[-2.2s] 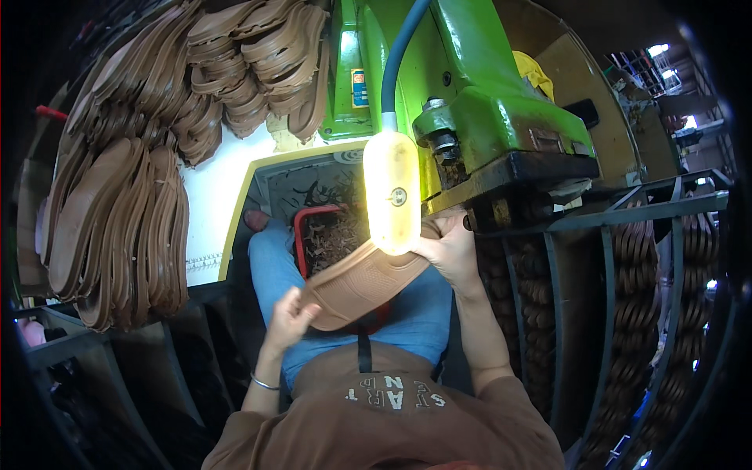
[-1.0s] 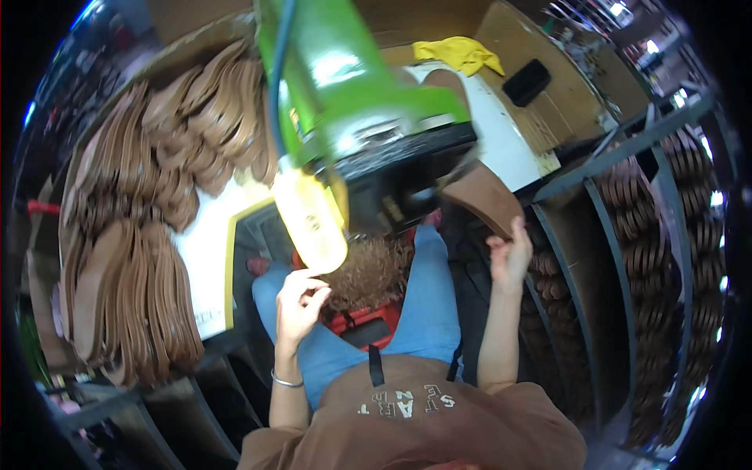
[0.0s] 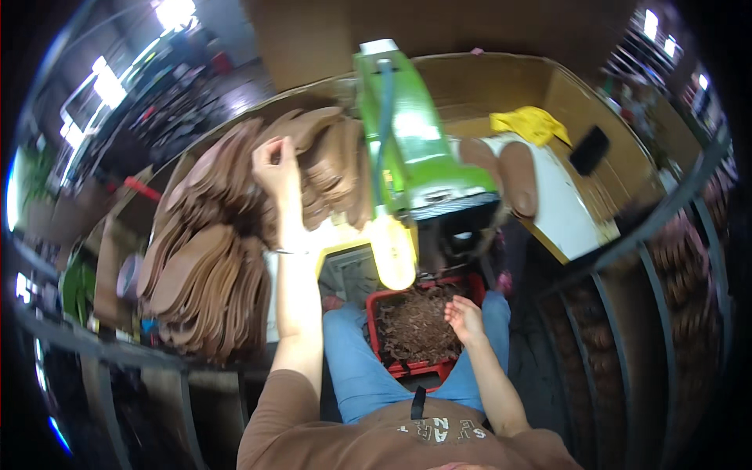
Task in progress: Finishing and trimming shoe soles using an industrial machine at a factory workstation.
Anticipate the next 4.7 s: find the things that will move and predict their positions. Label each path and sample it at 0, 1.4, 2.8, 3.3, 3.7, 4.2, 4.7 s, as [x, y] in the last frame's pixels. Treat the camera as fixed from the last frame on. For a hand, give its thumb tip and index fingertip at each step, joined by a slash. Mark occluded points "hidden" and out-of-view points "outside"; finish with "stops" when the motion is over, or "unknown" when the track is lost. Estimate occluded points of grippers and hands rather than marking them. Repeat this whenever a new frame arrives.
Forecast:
brown rubber shoe sole: hidden [449, 338] [428, 316] [412, 334] [440, 339] [452, 344] [493, 309]
left hand: [287, 141]/[283, 145] [453, 291]/[451, 290] [376, 319]/[372, 306] [381, 370]/[380, 356] [438, 305]/[436, 290] [435, 305]/[432, 301] [444, 311]/[440, 297]
right hand: [455, 301]/[455, 296] [427, 392]/[428, 372] [495, 285]/[498, 272] [442, 293]/[442, 275] [446, 330]/[449, 316] [450, 405]/[454, 388] [558, 287]/[555, 277]

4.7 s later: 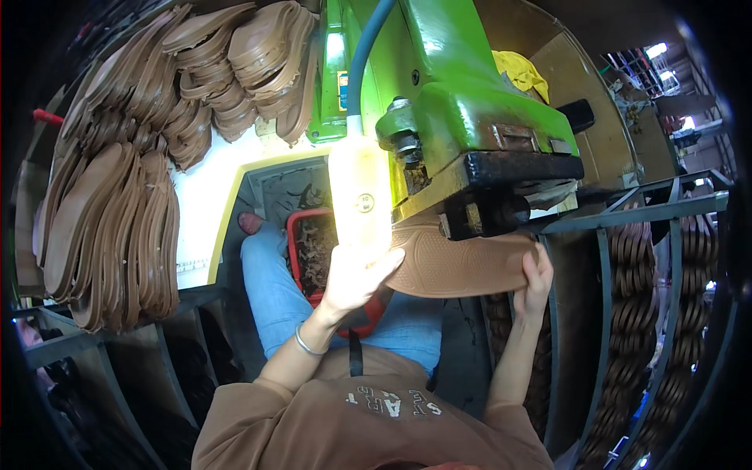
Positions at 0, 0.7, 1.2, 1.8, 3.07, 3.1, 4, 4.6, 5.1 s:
brown rubber shoe sole: [452, 263] [343, 270] [401, 287] [409, 288] [359, 285] [368, 284] [494, 110] hidden hidden
brown rubber shoe sole: [262, 33] [262, 33] [262, 33] [262, 33] [262, 33] [262, 33] [193, 114] [401, 286] [418, 283]
left hand: [394, 258]/[390, 239] [271, 264]/[271, 247] [388, 327]/[386, 310] [396, 255]/[391, 248] [330, 333]/[326, 317] [334, 332]/[332, 314] [123, 231]/[103, 203] [413, 268]/[409, 252] [402, 260]/[399, 233]
right hand: [527, 254]/[523, 240] [431, 233]/[436, 206] [397, 238]/[412, 204] [417, 327]/[419, 311] [371, 261]/[393, 230] [373, 271]/[400, 238] [436, 200]/[440, 187] [388, 330]/[390, 310] [445, 327]/[452, 306]

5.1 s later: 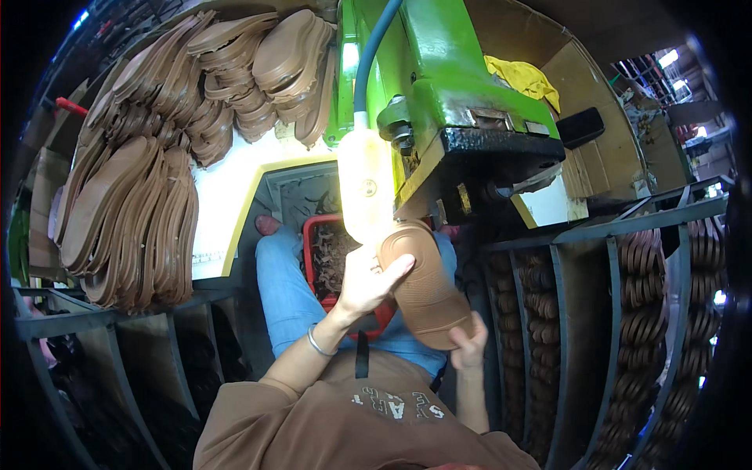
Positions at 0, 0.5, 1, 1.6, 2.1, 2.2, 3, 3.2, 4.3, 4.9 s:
brown rubber shoe sole: [425, 286] [426, 250] [348, 267] [392, 247] [347, 274] [354, 280] [424, 293] [445, 279] [450, 256] [358, 259]
left hand: [409, 259]/[407, 235] [381, 254]/[382, 235] [286, 270]/[286, 251] [348, 248]/[346, 227] [282, 287]/[278, 276] [299, 309]/[292, 297] [405, 248]/[405, 243] [398, 256]/[395, 236] [403, 243]/[398, 242] [303, 256]/[299, 240]
right hand: [451, 331]/[459, 311] [503, 212]/[509, 196] [424, 235]/[428, 207] [475, 220]/[489, 207] [417, 233]/[423, 210] [409, 232]/[415, 214] [427, 361]/[428, 344] [498, 328]/[499, 316] [528, 244]/[528, 236] [455, 227]/[451, 219]

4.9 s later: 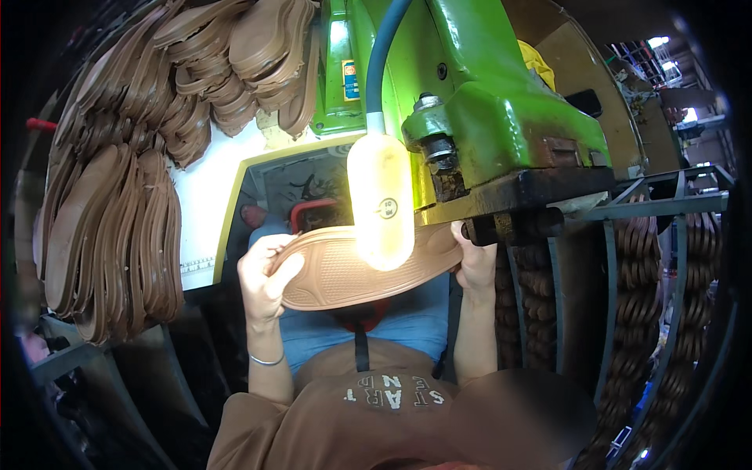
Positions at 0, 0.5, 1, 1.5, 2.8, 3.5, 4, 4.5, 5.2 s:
brown rubber shoe sole: [364, 269] [396, 293] [424, 300] [469, 269] [518, 93] hidden hidden hidden hidden
brown rubber shoe sole: [261, 33] [261, 33] [261, 33] [261, 33] [198, 121] [402, 288] [402, 293] [418, 287] [414, 288]
left hand: [299, 259]/[293, 242] [378, 331]/[375, 313] [344, 265]/[347, 279] [327, 261]/[325, 262] [149, 195]/[134, 202] [410, 274]/[408, 255] [409, 247]/[408, 234] [412, 268]/[371, 224] [403, 260]/[396, 247]
right hand: [460, 220]/[455, 211] [388, 240]/[403, 208] [487, 244]/[485, 227] [539, 257]/[531, 245] [382, 230]/[375, 221] [392, 327]/[393, 302] [380, 349]/[376, 326] [413, 342]/[412, 327] [415, 340]/[412, 325]

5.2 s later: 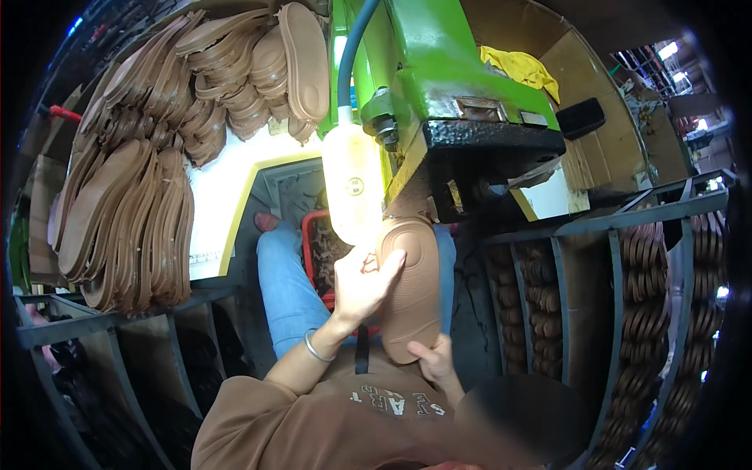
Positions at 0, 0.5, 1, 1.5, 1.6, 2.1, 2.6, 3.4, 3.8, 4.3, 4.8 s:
brown rubber shoe sole: [410, 290] [445, 258] [387, 253] [360, 280] [363, 284] [393, 297] [453, 261] [338, 272] [399, 283] [545, 115] hidden
brown rubber shoe sole: [305, 62] [305, 62] [305, 62] [305, 62] [305, 62] [305, 62] [305, 62] [305, 62] [305, 62] [300, 55] [335, 272]
left hand: [399, 260]/[392, 248] [405, 250]/[399, 228] [325, 253]/[321, 232] [316, 315]/[319, 301] [343, 310]/[348, 282] [380, 254]/[380, 241] [396, 254]/[390, 232] [276, 278]/[261, 276] [407, 336]/[404, 317] [313, 106]/[295, 102] [317, 249]/[284, 226]
right hand: [411, 344]/[409, 330] [509, 269]/[514, 258] [470, 237]/[479, 224] [410, 231]/[415, 197] [401, 238]/[402, 207] [396, 356]/[394, 337] [527, 247]/[525, 236] [391, 234]/[403, 205] [379, 228]/[393, 220] [566, 164]/[583, 161] [406, 292]/[414, 238]

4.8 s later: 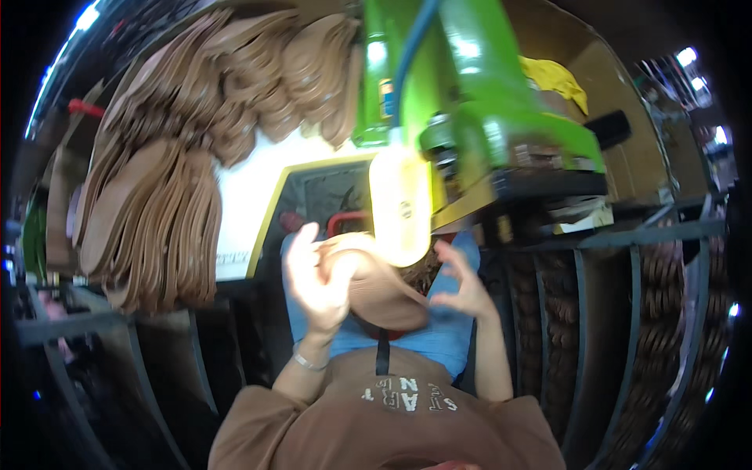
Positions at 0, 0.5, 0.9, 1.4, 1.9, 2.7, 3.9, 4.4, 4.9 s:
brown rubber shoe sole: [370, 286] [437, 311] [434, 304] [486, 265] [408, 263] [402, 307] [439, 268] [479, 275] [440, 268]
left hand: [349, 258]/[317, 234] [452, 268]/[447, 265] [432, 257]/[433, 246] [429, 260]/[427, 244] [354, 258]/[351, 234] [424, 281]/[425, 249] [393, 263]/[389, 244] [452, 251]/[448, 241] [390, 258]/[386, 243]
right hand: [431, 301]/[441, 248] [418, 353]/[417, 336] [438, 353]/[440, 330] [552, 254]/[551, 236] [500, 241]/[508, 212] [429, 249]/[438, 226] [517, 263]/[521, 246] [531, 296]/[531, 288] [523, 242]/[526, 229]

